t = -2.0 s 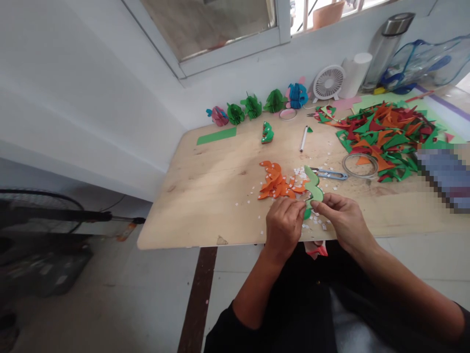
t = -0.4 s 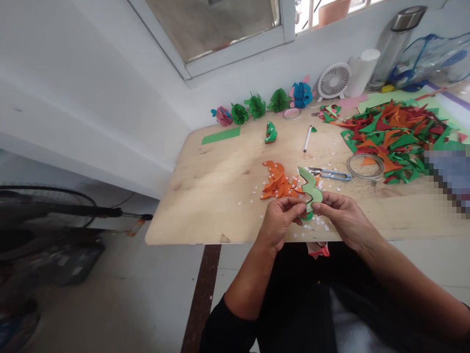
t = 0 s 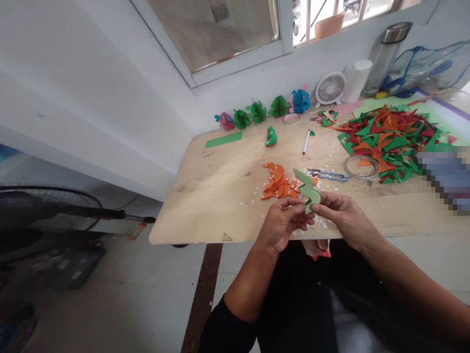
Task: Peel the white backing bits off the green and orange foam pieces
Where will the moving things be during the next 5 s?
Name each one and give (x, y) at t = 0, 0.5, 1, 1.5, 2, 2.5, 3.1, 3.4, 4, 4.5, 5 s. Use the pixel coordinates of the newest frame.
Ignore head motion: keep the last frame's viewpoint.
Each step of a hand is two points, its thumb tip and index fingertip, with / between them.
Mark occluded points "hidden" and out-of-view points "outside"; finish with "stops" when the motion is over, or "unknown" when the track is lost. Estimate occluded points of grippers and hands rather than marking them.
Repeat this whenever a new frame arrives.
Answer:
light green wavy foam stack: (308, 191) (307, 187) (302, 188) (298, 186) (297, 188) (294, 188) (297, 190) (300, 188) (301, 197) (316, 207) (325, 218)
left hand: (309, 205)/(305, 207) (305, 202)/(305, 204) (304, 203)/(303, 204) (303, 203)/(301, 203) (301, 205)/(300, 204) (299, 203)/(298, 205) (299, 204)/(297, 205) (300, 207)/(301, 207) (303, 209)/(301, 211) (317, 219)/(316, 223) (326, 231)/(324, 233)
right hand: (310, 205)/(311, 209) (310, 209)/(308, 213) (310, 208)/(311, 212) (308, 207)/(306, 212) (307, 209)/(309, 214) (307, 207)/(307, 213) (321, 208)/(318, 211) (307, 210)/(308, 217) (342, 204)/(339, 201) (319, 208)/(318, 211) (325, 219)/(320, 222)

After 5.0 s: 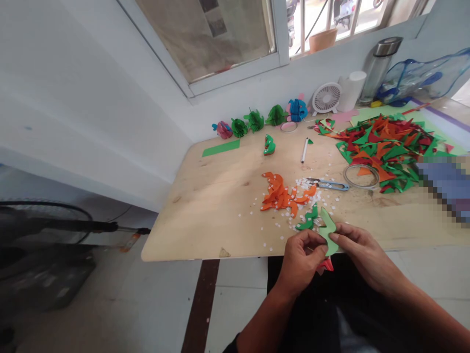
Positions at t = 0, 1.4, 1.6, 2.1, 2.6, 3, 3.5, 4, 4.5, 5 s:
light green wavy foam stack: (328, 232) (336, 218) (334, 217) (330, 217) (329, 216) (327, 212) (323, 208) (330, 209) (342, 206) (326, 223)
small dark green foam piece: (308, 219) (249, 197) (245, 207) stops
orange wavy foam piece: hidden hidden hidden hidden (273, 189) (271, 196) (328, 217) (320, 214) (309, 216) (303, 225)
left hand: (330, 247)/(329, 249) (249, 206)/(250, 200) (267, 198)/(268, 195) (274, 198)/(274, 193) (273, 198)/(276, 196) (273, 195)/(273, 196) (328, 219)/(320, 220) (319, 218)/(312, 220) (299, 214)/(307, 218) (297, 222)/(300, 229)
right hand: (329, 235)/(323, 237) (337, 219)/(337, 220) (334, 217)/(334, 221) (329, 221)/(332, 224) (330, 217)/(332, 225) (328, 214)/(329, 220) (325, 216)/(321, 217) (327, 214)/(326, 219) (342, 208)/(342, 212) (328, 224)/(323, 224)

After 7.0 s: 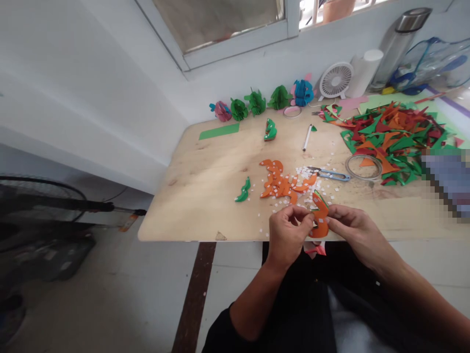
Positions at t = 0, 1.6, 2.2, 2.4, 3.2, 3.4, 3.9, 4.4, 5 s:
orange wavy foam piece: (319, 215) (318, 217) (317, 212) (317, 211) (314, 212) (313, 212) (314, 213) (323, 206) (329, 206)
left hand: (313, 215)/(314, 219) (315, 215)/(313, 211) (311, 209)/(311, 206) (311, 210)/(312, 206) (321, 198)/(318, 196) (318, 194)/(317, 195) (317, 194)/(317, 194) (310, 194)/(314, 196) (317, 223)/(316, 220)
right hand: (321, 217)/(319, 226) (321, 219)/(321, 227) (322, 211)/(314, 213) (318, 214)/(314, 218) (311, 218)/(311, 221) (311, 218)/(313, 222) (312, 219)/(317, 224) (322, 212)/(323, 215) (327, 211)/(326, 214)

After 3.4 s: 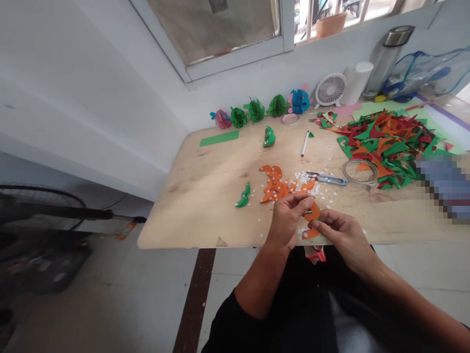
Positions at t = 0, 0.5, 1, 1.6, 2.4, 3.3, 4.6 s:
light green wavy foam stack: hidden hidden hidden hidden hidden (320, 207) (317, 217)
orange wavy foam piece: (311, 216) (312, 216) (321, 210) (327, 209) (315, 205) (316, 209) (313, 214)
left hand: (316, 198)/(314, 199) (314, 198)/(315, 198) (307, 198)/(312, 200) (316, 226)/(315, 223) (307, 222)/(304, 212) (316, 217)/(316, 220) (283, 214)/(287, 211)
right hand: (310, 221)/(311, 225) (310, 222)/(315, 227) (320, 215)/(321, 218) (325, 215)/(324, 217) (315, 217)/(314, 213) (319, 222)/(317, 223) (314, 221)/(310, 223)

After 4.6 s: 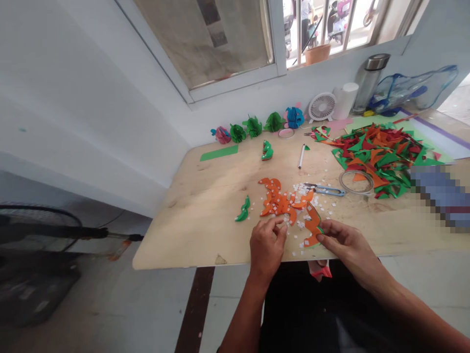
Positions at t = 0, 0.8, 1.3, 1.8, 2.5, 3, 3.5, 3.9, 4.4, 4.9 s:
light green wavy foam stack: (317, 228) (321, 244) (324, 256) (324, 253) (331, 253) (335, 252) (330, 251) (327, 240) (321, 223) (315, 206)
orange wavy foam piece: (313, 226) (316, 234) (322, 247) (322, 245) (325, 246) (329, 245) (325, 244) (322, 231) (312, 216) (309, 203)
left hand: (283, 226)/(287, 223) (315, 219)/(308, 205) (313, 217)/(312, 215) (313, 223)/(316, 222) (314, 221)/(315, 226) (319, 223)/(320, 222) (313, 220)/(315, 223) (286, 223)/(289, 223) (318, 233)/(313, 226) (315, 226)/(308, 218)
right hand: (314, 233)/(311, 235) (313, 223)/(313, 229) (316, 227)/(310, 231) (318, 227)/(312, 231) (318, 226)/(314, 234) (321, 225)/(316, 232) (317, 223)/(315, 232) (317, 215)/(313, 222) (311, 205)/(305, 205) (312, 217)/(304, 220)

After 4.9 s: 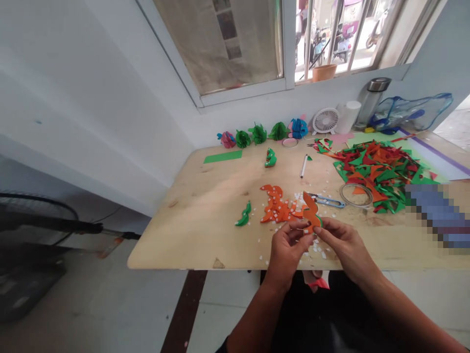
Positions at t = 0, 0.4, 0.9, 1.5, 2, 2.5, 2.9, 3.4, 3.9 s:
left hand: (316, 235)/(309, 227) (305, 232)/(301, 227) (302, 231)/(306, 231) (305, 232)/(306, 232) (305, 232)/(306, 233) (306, 232)/(307, 232) (305, 229)/(308, 231) (308, 229)/(308, 233) (303, 231)/(303, 234)
right hand: (314, 227)/(305, 228) (308, 229)/(302, 235) (309, 231)/(311, 240) (308, 233)/(312, 244) (309, 233)/(309, 239) (312, 230)/(311, 235) (311, 231)/(307, 232) (311, 229)/(310, 235) (312, 228)/(312, 231)

